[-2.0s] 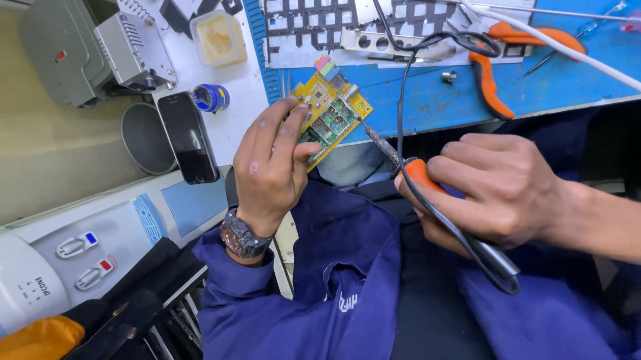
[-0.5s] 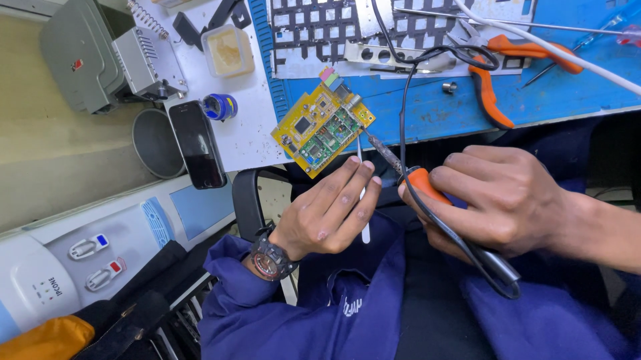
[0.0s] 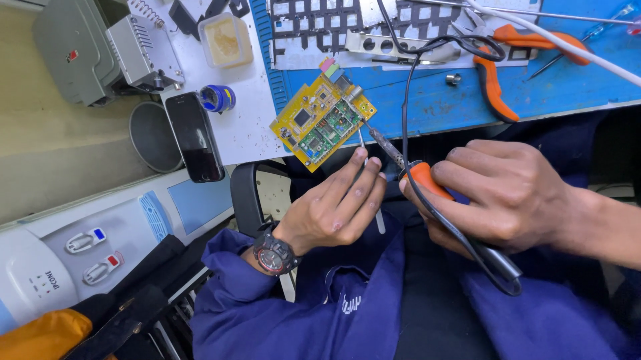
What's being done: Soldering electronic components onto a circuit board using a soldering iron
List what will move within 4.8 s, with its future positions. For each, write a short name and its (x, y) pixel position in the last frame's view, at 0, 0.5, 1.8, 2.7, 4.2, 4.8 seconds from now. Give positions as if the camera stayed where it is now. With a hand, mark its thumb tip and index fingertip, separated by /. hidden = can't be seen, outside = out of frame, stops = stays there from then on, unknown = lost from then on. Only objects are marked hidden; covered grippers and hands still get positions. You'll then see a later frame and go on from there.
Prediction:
metal tweezers: (371, 180) (365, 213) (329, 169) (353, 201) (358, 185) (368, 188)
left hand: (378, 190)/(381, 177) (374, 203)/(374, 191) (332, 183)/(336, 183) (368, 189)/(355, 184) (378, 172)/(362, 147) (384, 169)/(365, 145)

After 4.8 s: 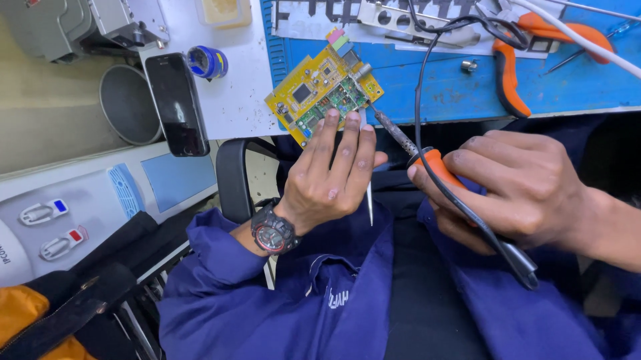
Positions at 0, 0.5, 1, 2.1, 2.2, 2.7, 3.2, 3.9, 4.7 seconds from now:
orange and black soldering iron: (437, 168) (443, 166) (439, 167) (415, 188) (415, 190) (415, 197) (423, 199) (390, 173) (402, 180)
metal tweezers: (368, 176) (357, 193) (327, 152) (286, 126) (273, 134) (111, 181) (229, 185) (344, 189) (347, 175)
left hand: (387, 156)/(369, 129) (383, 181)/(366, 145) (316, 155)/(317, 153) (277, 143)/(279, 112) (267, 151)/(260, 114) (124, 208)/(96, 158) outside (359, 168)/(351, 168) (353, 161)/(353, 146)
right hand: (432, 194)/(422, 169) (445, 187)/(424, 169) (439, 188)/(421, 169) (426, 208)/(401, 189) (426, 206)/(400, 191) (423, 213)/(403, 200) (428, 219)/(404, 203) (388, 194)/(384, 175) (406, 199)/(398, 174)

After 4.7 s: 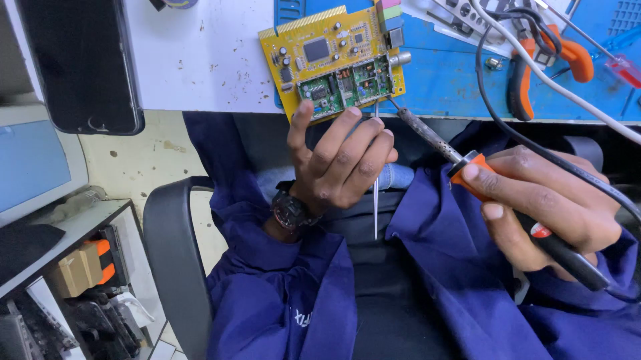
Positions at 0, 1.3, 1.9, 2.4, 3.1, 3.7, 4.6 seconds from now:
orange and black soldering iron: (478, 176) (458, 193) (470, 194) (461, 192) (463, 190) (467, 192) (445, 203)
metal tweezers: (377, 170) (366, 219) (352, 91) outside stops
yellow circuit board: (333, 62) (335, 69) (335, 69) (333, 57) (332, 60) (336, 74) (338, 75)
left hand: (397, 153)/(390, 135) (388, 175)/(390, 171) outside (382, 93)/(360, 40) (382, 88)/(370, 51) (383, 88)/(365, 59) (366, 98)/(367, 60)
right hand: (488, 197)/(469, 169) (459, 215)/(445, 191) (471, 214)/(454, 190) (455, 216)/(455, 178) (452, 211)/(473, 183) (459, 208)/(463, 179) (439, 217)/(451, 194)

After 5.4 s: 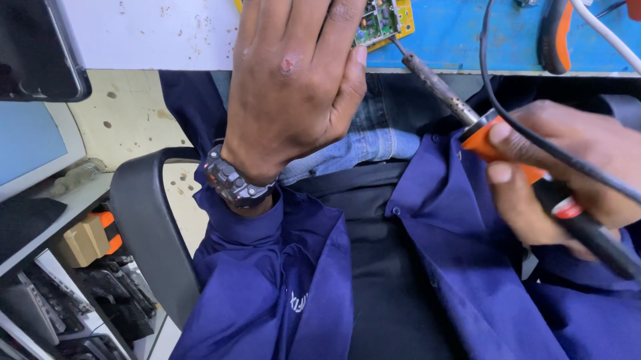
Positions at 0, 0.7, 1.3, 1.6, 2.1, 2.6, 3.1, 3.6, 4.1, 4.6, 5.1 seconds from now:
orange and black soldering iron: (498, 146) (540, 128) (621, 192) (599, 152) (549, 145) (518, 138) (516, 134) (540, 106) (499, 156) (487, 150) (476, 156)
yellow circuit board: (327, 12) (319, 14) outside outside outside outside outside outside (319, 1) outside outside
left hand: (361, 46)/outside (351, 25)/outside (370, 9)/outside (354, 14)/outside (372, 26)/outside (372, 37)/outside stops
right hand: (500, 166)/(478, 127) (573, 137)/(537, 107) outside outside (579, 158)/(540, 119) (534, 155)/(518, 120) (538, 149)/(531, 110) (555, 120)/(535, 82) (505, 182)/(516, 144) (496, 173)/(485, 144) (479, 178)/(474, 150)

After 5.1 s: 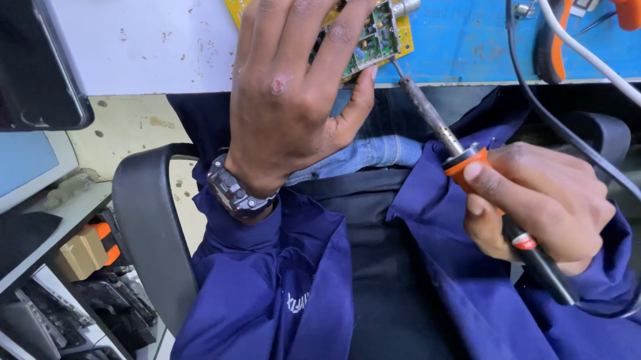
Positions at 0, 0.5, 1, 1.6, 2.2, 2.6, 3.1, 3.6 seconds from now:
orange and black soldering iron: (473, 174) (490, 167) (506, 167) (492, 170) (445, 177) (440, 179) (476, 181) (469, 182)
right hand: (476, 195)/(470, 168) (496, 198)/(481, 158) (527, 190)/(508, 160) (500, 195)/(496, 163) (438, 200)/(447, 174) (428, 200)/(440, 175) (484, 206)/(486, 173) (475, 203)/(483, 179)

